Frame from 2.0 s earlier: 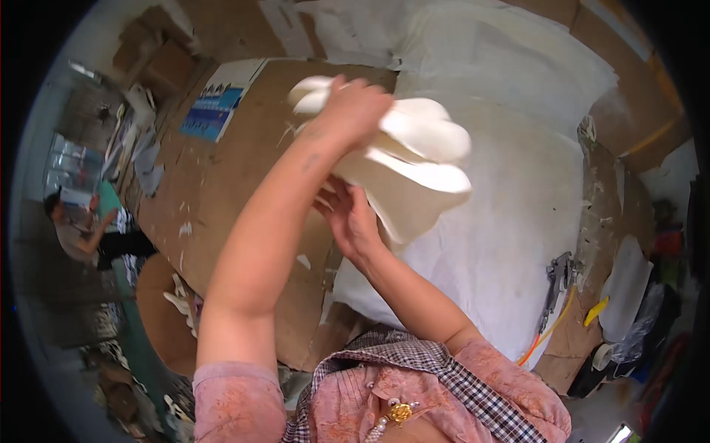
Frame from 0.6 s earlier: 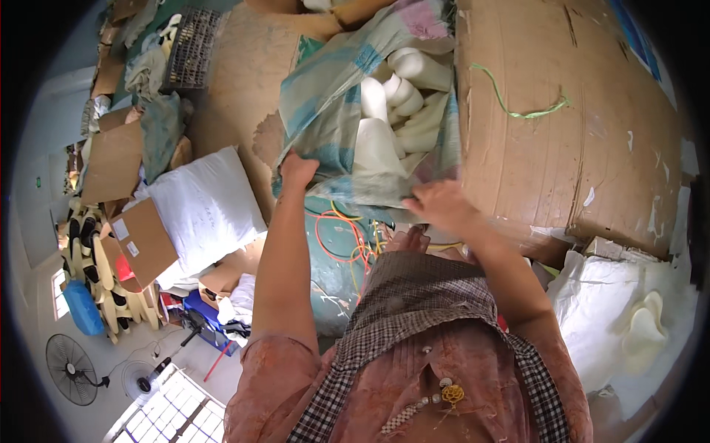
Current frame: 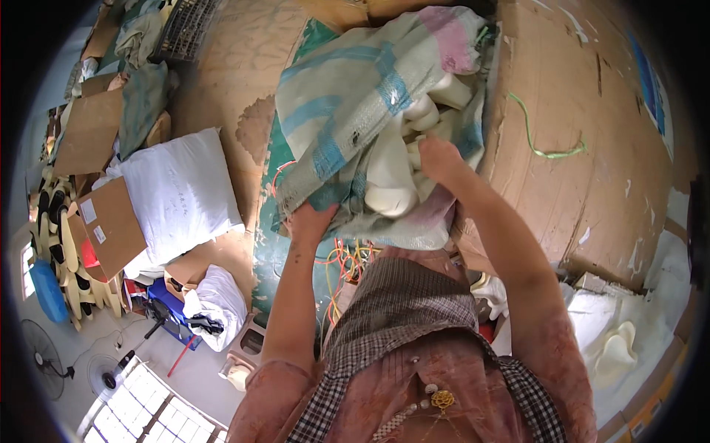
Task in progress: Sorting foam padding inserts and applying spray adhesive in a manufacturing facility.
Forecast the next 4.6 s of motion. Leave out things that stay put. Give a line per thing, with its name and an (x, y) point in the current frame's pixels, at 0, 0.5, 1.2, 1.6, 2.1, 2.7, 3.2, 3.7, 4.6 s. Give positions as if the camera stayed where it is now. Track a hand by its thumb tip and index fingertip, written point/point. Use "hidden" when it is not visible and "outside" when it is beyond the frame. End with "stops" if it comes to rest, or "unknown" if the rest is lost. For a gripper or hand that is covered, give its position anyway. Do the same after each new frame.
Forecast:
striped woven sack: (372, 127) (372, 138) (375, 162) (356, 146) (367, 115) (399, 155) (423, 140) (394, 162) (371, 178)
stack of white foam saddle pads: hidden (449, 131) (423, 154) (401, 125) (645, 330) (581, 414) stops
stack of white foam saddle pads: hidden hidden hidden hidden hidden hidden hidden (400, 190) (359, 219)
left hand: (335, 207)/(300, 182) (303, 211)/(279, 196) (288, 246)/(264, 228) (280, 240)/(268, 224) (296, 186)/(286, 189) (451, 54)/(431, 49) (377, 202)/(374, 186) (284, 237)/(277, 227) (265, 266)/(256, 256)
right hand: (420, 159)/(424, 153) (428, 170)/(409, 147) (399, 186)/(381, 163) (392, 129)/(404, 87) (645, 398)/(647, 389) (578, 429)/(564, 432) (623, 317)/(628, 308) (441, 274)/(444, 268) (397, 227)/(378, 206)

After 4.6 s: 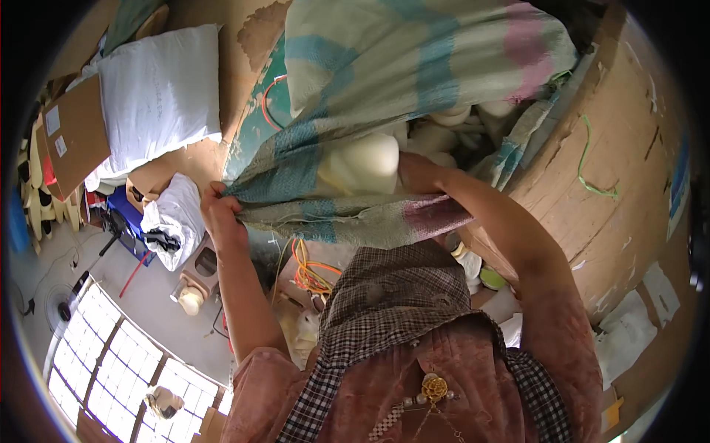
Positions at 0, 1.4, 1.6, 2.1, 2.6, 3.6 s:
striped woven sack: (394, 122) (381, 133) (373, 118) (420, 74) (443, 81) (441, 98)
stack of white foam saddle pads: (362, 164) (326, 186) (339, 150) (431, 148) (609, 344) (486, 366)
left hand: (236, 205)/(226, 191) (226, 232)/(208, 210) (202, 223)/(183, 204) (240, 163)/(227, 151) (361, 123)/(369, 104) (423, 74)/(427, 63)
right hand: (401, 183)/(385, 154) (345, 186)/(335, 166) (355, 163)/(341, 138) (436, 196)/(471, 134) (598, 388)/(608, 389) (477, 398)/(473, 401)

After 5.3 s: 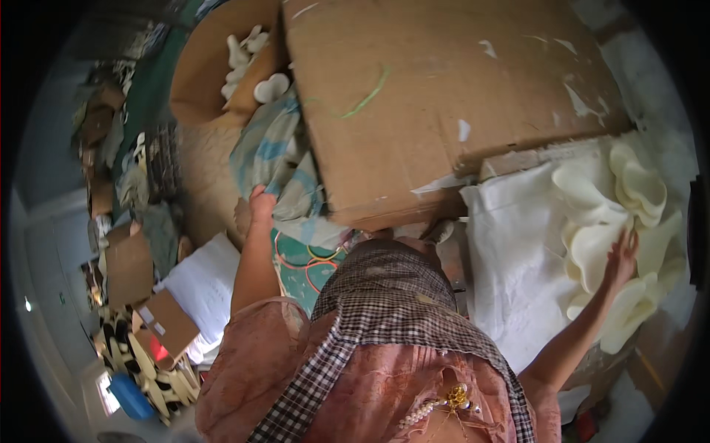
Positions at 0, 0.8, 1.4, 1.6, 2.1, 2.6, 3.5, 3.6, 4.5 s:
striped woven sack: (280, 172) (297, 188) (310, 204) (310, 210) (275, 194) (280, 182) (311, 197) (309, 193) (317, 158)
single white foam saddle pad: (271, 89) (271, 89) (252, 89) (259, 100) (410, 88) (591, 303) hidden hidden hidden
left hand: (272, 198)/(270, 191) (209, 300)/(201, 298) (199, 293)/(195, 294) (193, 283)/(189, 283) (202, 253)/(202, 249) (214, 231)/(210, 226) (210, 306)/(203, 306) (216, 299)/(209, 299) (199, 234)/(198, 233)
right hand: (618, 235)/(631, 232) (258, 95)/(258, 90) (225, 102)/(239, 95) (233, 100)/(234, 96) (432, 108)/(439, 93) (567, 326)/(575, 336) (294, 236)/(298, 228) (292, 243)/(292, 235) (399, 182)/(404, 177)

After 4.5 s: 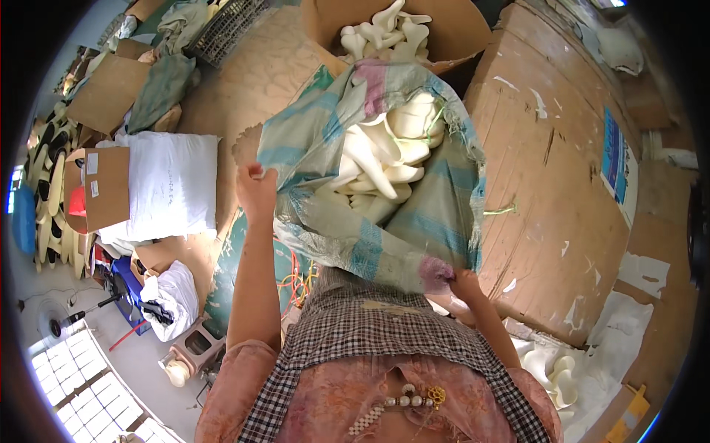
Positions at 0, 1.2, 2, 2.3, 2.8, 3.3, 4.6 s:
striped woven sack: (375, 177) (350, 206) stops
thick stack of white foam saddle pads: (415, 125) (419, 140) (408, 138) (388, 137) (380, 164) (349, 173) (331, 146)
left hand: (277, 172)/(274, 167) (426, 128)/(416, 114) (400, 127)/(402, 113) (370, 139)/(380, 120) (361, 181)/(368, 149) (336, 197)/(333, 166) (317, 135)/(307, 118)
right hand: (447, 279)/(451, 277) (397, 219)/(398, 206) (413, 174)/(397, 183) (408, 170)/(386, 181) (402, 172)/(385, 171) (382, 167)/(369, 169) (349, 172)/(343, 178)

